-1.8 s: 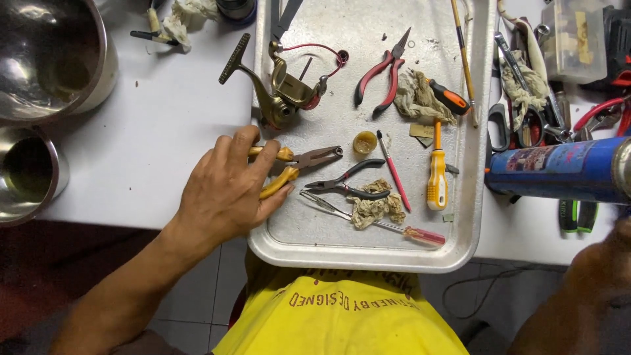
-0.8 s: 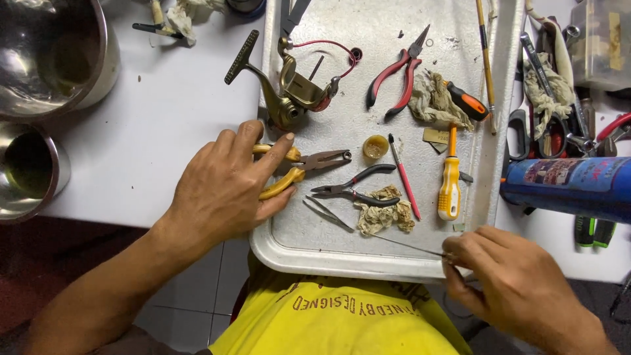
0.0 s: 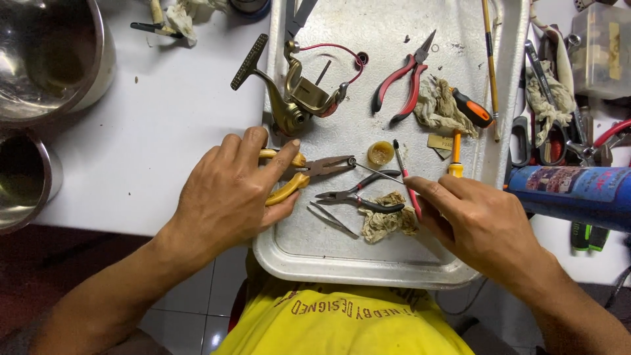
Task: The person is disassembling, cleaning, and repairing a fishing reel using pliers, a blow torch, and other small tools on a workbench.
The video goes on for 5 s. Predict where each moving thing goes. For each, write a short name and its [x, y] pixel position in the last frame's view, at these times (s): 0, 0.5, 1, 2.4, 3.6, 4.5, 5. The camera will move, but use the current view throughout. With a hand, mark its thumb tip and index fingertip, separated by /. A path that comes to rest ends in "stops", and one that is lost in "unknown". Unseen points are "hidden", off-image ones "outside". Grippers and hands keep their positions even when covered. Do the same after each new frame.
right hand: [421, 207]/[411, 182] [420, 208]/[408, 182] [419, 207]/[406, 180] [421, 212]/[406, 185] [419, 214]/[403, 182] [442, 205]/[407, 187] [423, 213]/[406, 179]

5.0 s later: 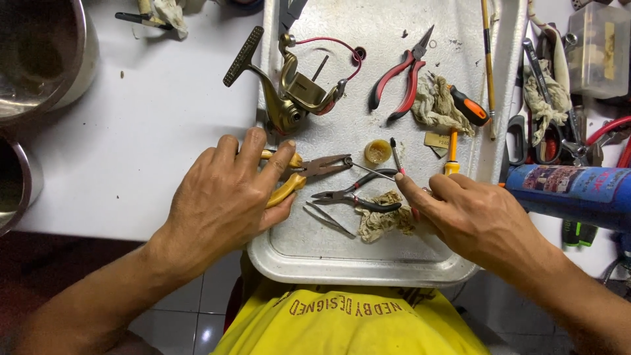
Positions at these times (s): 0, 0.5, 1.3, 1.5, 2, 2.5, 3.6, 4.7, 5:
thin screwdriver with translucent pink handle: [394, 179] [392, 178] [390, 175] [390, 179] [390, 178] [387, 175] [380, 181] [377, 174] [397, 176]
right hand: [420, 211]/[403, 178] [443, 198]/[403, 179] [434, 199]/[403, 181] [437, 200]/[405, 178] [441, 197]/[403, 180] [432, 201]/[401, 177] [424, 215]/[388, 182] [411, 214]/[383, 171] [427, 213]/[401, 174]

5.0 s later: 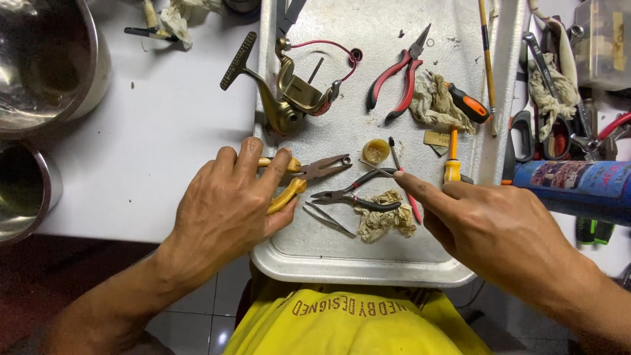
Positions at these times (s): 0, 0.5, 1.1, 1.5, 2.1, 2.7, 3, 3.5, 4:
yellow-handled long-nose pliers: [303, 174] [300, 180] [310, 190] [308, 199] [303, 206] [303, 208] [305, 210] [312, 218] [314, 223]
thin screwdriver with translucent pink handle: [393, 176] [422, 177] [430, 197] [423, 199] [415, 195] [415, 196] [415, 199] [416, 206] [419, 213]
small metal ball bearing: [346, 161] [358, 165] [373, 158] [367, 168] [361, 171] [362, 174] [364, 176] [371, 188] [374, 194]
left hand: [296, 197]/[281, 149] [288, 213]/[281, 161] [282, 190]/[292, 228] [277, 192]/[300, 240] [271, 194]/[298, 253] [269, 198]/[295, 255] [274, 202]/[299, 254] [287, 216]/[298, 258] [291, 230]/[268, 256]
right hand: [424, 212]/[398, 173] [468, 222]/[435, 178] [481, 232]/[446, 198] [471, 228]/[435, 200] [460, 223]/[427, 195] [461, 224]/[427, 194] [463, 227]/[428, 200] [468, 233]/[430, 207] [469, 237]/[430, 212]

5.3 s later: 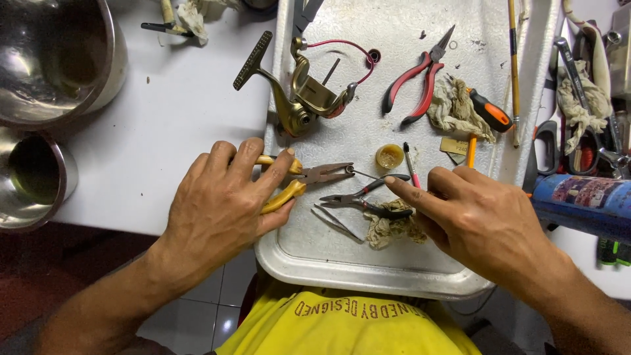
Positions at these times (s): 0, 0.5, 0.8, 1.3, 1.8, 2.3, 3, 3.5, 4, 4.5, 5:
thin screwdriver with translucent pink handle: [383, 180] [385, 181] [385, 182] [382, 182] [382, 180] [381, 181] [378, 179] [378, 181] [376, 185] [373, 182] [368, 180]
right hand: [418, 211]/[391, 183] [422, 209]/[392, 183] [420, 211]/[391, 183] [415, 211]/[386, 179] [420, 208]/[387, 179] [418, 205]/[386, 179] [440, 207]/[384, 174] [431, 210]/[382, 177] [430, 217]/[381, 186] [433, 225]/[378, 184] [427, 216]/[373, 177]

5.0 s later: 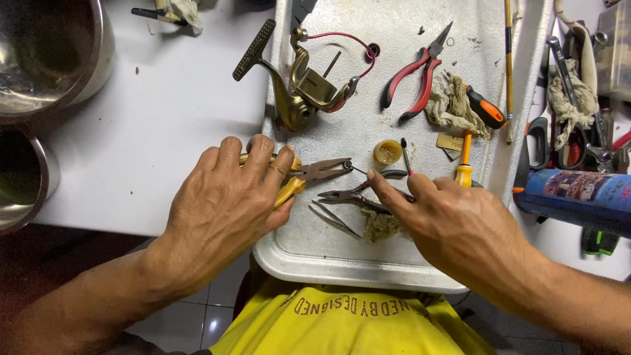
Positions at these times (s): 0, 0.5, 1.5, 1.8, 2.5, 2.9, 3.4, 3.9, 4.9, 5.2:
yellow-handled long-nose pliers: [302, 174] [305, 177] [308, 184] stops
left hand: [292, 198]/[284, 144] [296, 204]/[285, 149] [303, 207]/[283, 164] [302, 208]/[283, 168] [303, 209]/[280, 171] [303, 209]/[280, 167] [302, 209]/[281, 168] [303, 210]/[280, 170] stops
right hand: [426, 210]/[373, 172] [433, 216]/[380, 175] [416, 230]/[377, 186] [417, 230]/[376, 184] [408, 229]/[371, 181] [414, 206]/[373, 166] [422, 219]/[379, 178] [417, 225]/[376, 184] [406, 222]/[371, 183] [405, 220]/[371, 182]

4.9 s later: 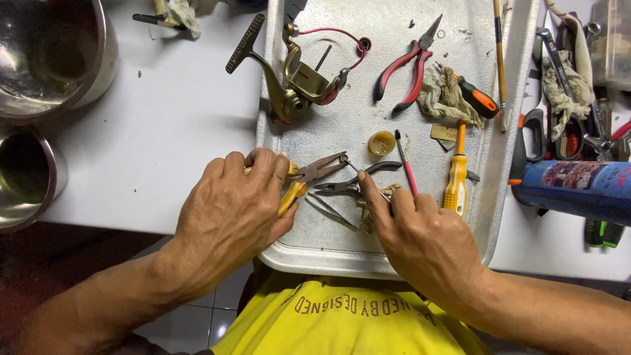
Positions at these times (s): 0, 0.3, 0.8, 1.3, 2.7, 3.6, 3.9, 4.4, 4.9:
yellow-handled long-nose pliers: [301, 176] [300, 176] [301, 175] [301, 176] [298, 175] [345, 185] [344, 180] [337, 168] [340, 168]
thin screwdriver with translucent pink handle: [359, 174] [357, 172] [360, 172] [357, 174] [402, 146] [445, 132] [441, 136] [434, 133] [433, 134]
small metal ball bearing: [343, 158] [342, 159] [342, 158] [342, 158] [347, 158] [416, 146] [409, 141] [399, 120] [403, 122]
left hand: [297, 200]/[267, 167] [296, 201]/[269, 163] [296, 201]/[269, 164] [298, 203]/[265, 166] [293, 212]/[275, 159] [317, 176]/[348, 223] [316, 173]/[349, 220] [310, 160]/[342, 211] [314, 162]/[347, 212]
right hand: [398, 210]/[363, 173] [397, 208]/[363, 171] [408, 213]/[365, 173] [396, 208]/[360, 174] [445, 189]/[411, 145] [468, 162]/[456, 130] [466, 166]/[450, 137] [460, 163]/[443, 136] [458, 162]/[442, 135]

